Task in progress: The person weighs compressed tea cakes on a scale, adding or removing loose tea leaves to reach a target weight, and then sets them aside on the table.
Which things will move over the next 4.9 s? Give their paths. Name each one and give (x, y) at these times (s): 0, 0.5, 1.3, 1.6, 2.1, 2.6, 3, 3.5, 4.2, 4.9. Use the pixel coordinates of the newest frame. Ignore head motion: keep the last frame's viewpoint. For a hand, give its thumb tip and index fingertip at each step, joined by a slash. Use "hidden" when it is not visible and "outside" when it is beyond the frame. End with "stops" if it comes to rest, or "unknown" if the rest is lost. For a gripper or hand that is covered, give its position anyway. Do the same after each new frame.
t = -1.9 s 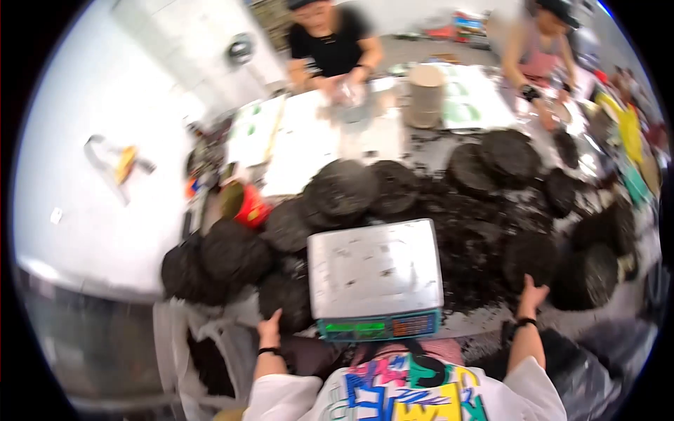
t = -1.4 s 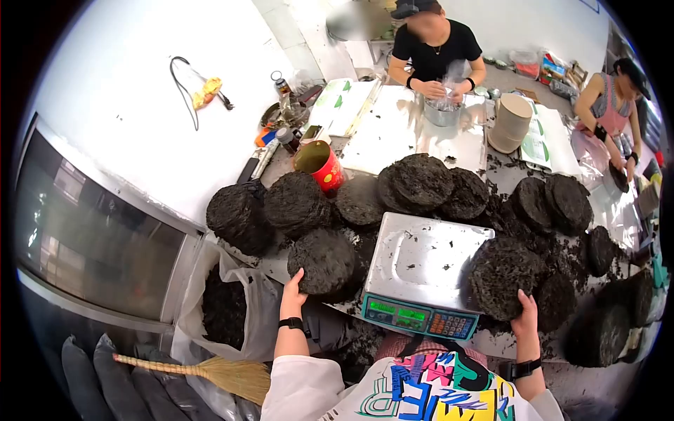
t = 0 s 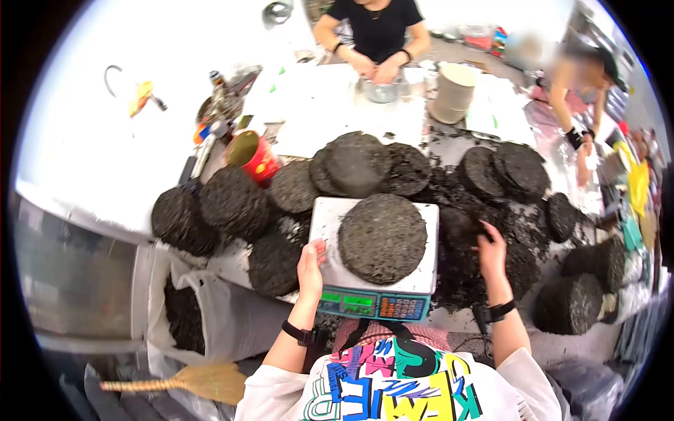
round dark tea cake: (382, 238) (382, 238) (400, 236) (473, 226) (561, 221) stops
round dark tea cake: (519, 270) (519, 270) (519, 270) (519, 270) (519, 270) (519, 270) (569, 284) (562, 300) (560, 290) (379, 245)
left hand: (309, 247)/(320, 241) (314, 258)/(318, 248) (371, 235)/(345, 220) (458, 231)/(440, 206) (446, 219)/(441, 200) (461, 223)/(461, 209) (433, 240)/(436, 225) (263, 259)/(246, 253) (256, 270)/(252, 271) (284, 260)/(286, 253)
right hand: (480, 237)/(480, 221) (455, 253)/(469, 230) (427, 240)/(448, 207) (488, 246)/(491, 246) (567, 239)/(560, 246) (530, 271)/(547, 275) (583, 293)/(587, 295) (574, 308)/(578, 300) (579, 294)/(583, 284) (443, 313)/(442, 311)

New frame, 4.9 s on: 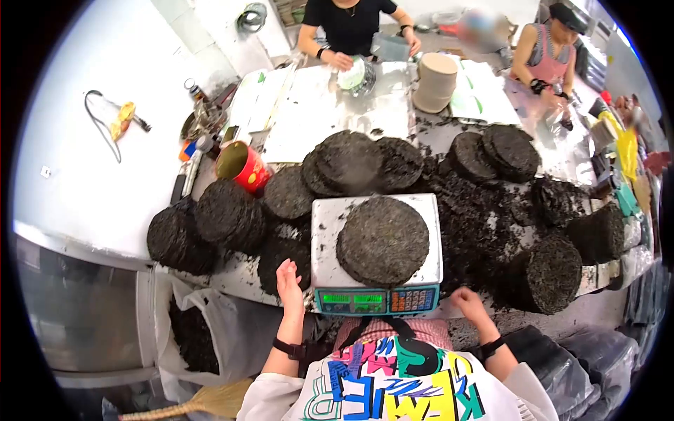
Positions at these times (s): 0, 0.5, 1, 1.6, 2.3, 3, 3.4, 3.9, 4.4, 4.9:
round dark tea cake: (383, 240) (383, 240) (383, 240) (383, 240) (393, 243) (392, 239) (422, 226) (510, 173) (550, 173) (550, 174)
left hand: (288, 267)/(289, 260) (321, 258)/(319, 248) (333, 262)/(313, 246) (303, 325)/(282, 315) (368, 256)/(353, 230) (404, 254)/(385, 211) (430, 249)/(438, 216) (506, 183)/(519, 167) (392, 219)/(390, 205) (351, 244)/(352, 226)
right hand: (453, 300)/(453, 298) (460, 232)/(458, 223) (462, 214)/(465, 191) (438, 194)/(432, 175) (399, 244)/(374, 223) (425, 213)/(424, 195) (460, 240)/(459, 231) (508, 204)/(500, 192) (544, 181)/(540, 184) (498, 212)/(501, 210)

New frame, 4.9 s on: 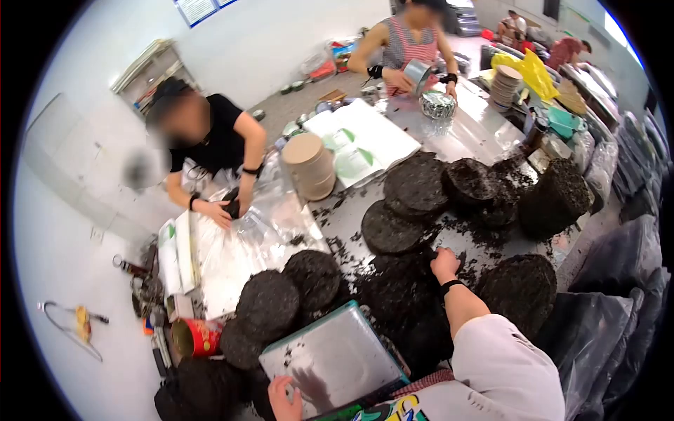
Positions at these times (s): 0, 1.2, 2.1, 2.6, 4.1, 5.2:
round dark tea cake: hidden (267, 408) (309, 396) hidden hidden hidden
round dark tea cake: (519, 293) (520, 286) (369, 342) (330, 359) (360, 325) (280, 292)
round dark tea cake: hidden (203, 388) (203, 388) (203, 388) (203, 388) (229, 404)
left hand: (298, 393)/(290, 381) outside/(287, 419) (222, 403)/(194, 393) outside/(225, 410) (350, 358)/(310, 352) (226, 415)/(221, 419)
right hand: (435, 262)/(437, 257) (535, 296)/(553, 283) (392, 390)/(373, 389) (434, 373)/(431, 364) (373, 343)/(386, 319) (388, 392)/(380, 381)

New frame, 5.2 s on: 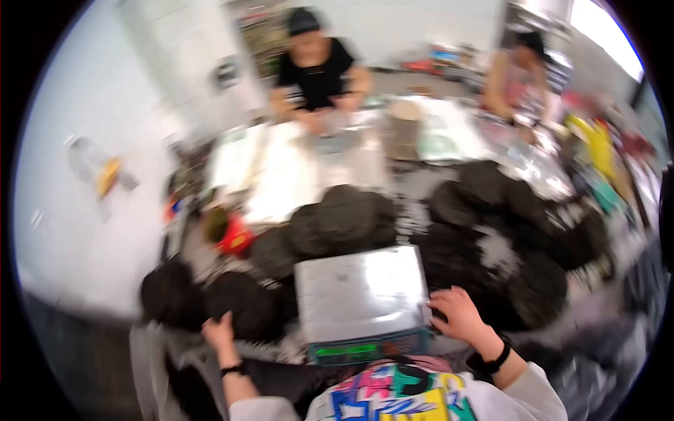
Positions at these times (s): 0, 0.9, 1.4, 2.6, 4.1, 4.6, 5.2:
round dark tea cake: (238, 303) (254, 302) hidden (344, 300) hidden hidden hidden
round dark tea cake: (538, 289) (520, 267) (376, 295) (394, 278) (380, 290) (436, 284) (528, 192)
left hand: (227, 314)/(218, 317) (239, 313)/(249, 309) (301, 307)/(300, 296) (325, 297)/(321, 285) (329, 291)/(310, 275) (416, 286)/(400, 262) (249, 282)/(240, 272)
right hand: (434, 319)/(432, 305) (533, 291)/(538, 287) (413, 341)/(405, 337) (426, 283)/(422, 278) (481, 286)/(478, 282) (443, 313)/(440, 304) (525, 210)/(521, 211)

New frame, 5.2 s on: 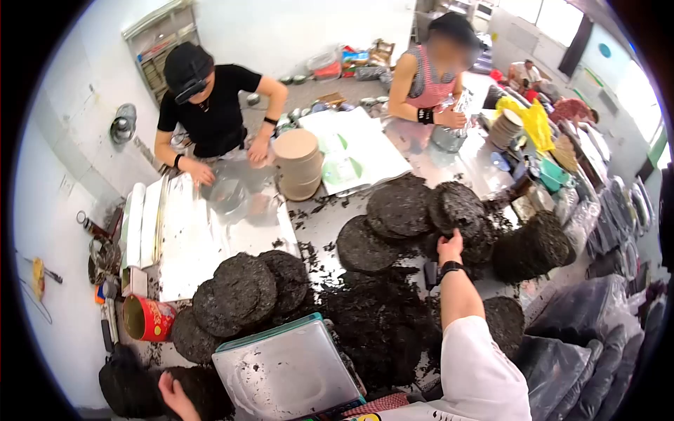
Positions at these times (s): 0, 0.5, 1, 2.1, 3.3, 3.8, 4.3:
round dark tea cake: (195, 392) (188, 391) (174, 385) hidden (293, 368) hidden hidden
round dark tea cake: (500, 324) (500, 324) (494, 320) (293, 377) (388, 318) (298, 374) (290, 373)
left hand: (175, 381)/(164, 373) (178, 398)/(174, 398) (159, 401)/(169, 396) outside/(213, 413) (263, 387)/(238, 373) (264, 392)/(239, 371) (300, 385)/(281, 367)
right hand: (458, 228)/(453, 230) (411, 279)/(403, 270) (508, 324)/(516, 316) (401, 360)/(422, 344) (425, 317)/(421, 307) (314, 372)/(317, 351) (343, 362)/(338, 350)

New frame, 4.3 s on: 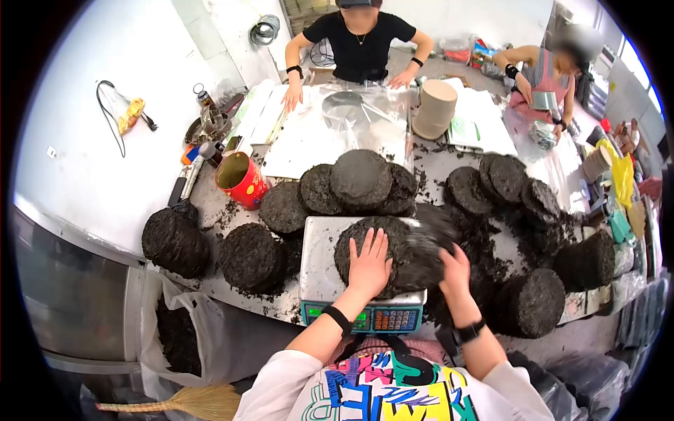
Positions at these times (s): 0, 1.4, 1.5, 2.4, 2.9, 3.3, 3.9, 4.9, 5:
round dark tea cake: (376, 257) (378, 257) (405, 253) (437, 183) stops
round dark tea cake: (251, 257) (251, 257) (251, 257) (251, 257) (237, 252) (246, 249) hidden hidden hidden
round dark tea cake: (540, 302) (540, 302) (540, 302) (540, 302) (539, 302) (549, 299) (382, 259) stops
flat piece of compressed tea: hidden hidden hidden hidden hidden hidden (448, 296) (379, 266) (398, 268)
left hand: (391, 260)/(385, 235) (350, 272)/(330, 252) (384, 267)/(358, 242) (240, 261)/(230, 265) (217, 263)/(217, 264) (231, 260)/(238, 258) (279, 272)/(279, 263) (329, 262)/(333, 254) (315, 264)/(320, 256)
right hand: (438, 252)/(437, 241) (443, 262)/(454, 238) (436, 265)/(441, 250) (487, 244)/(482, 234) (549, 315)/(561, 314) (563, 307)/(573, 297) (452, 290)/(470, 277) (386, 301)/(385, 274) (401, 299)/(405, 275)

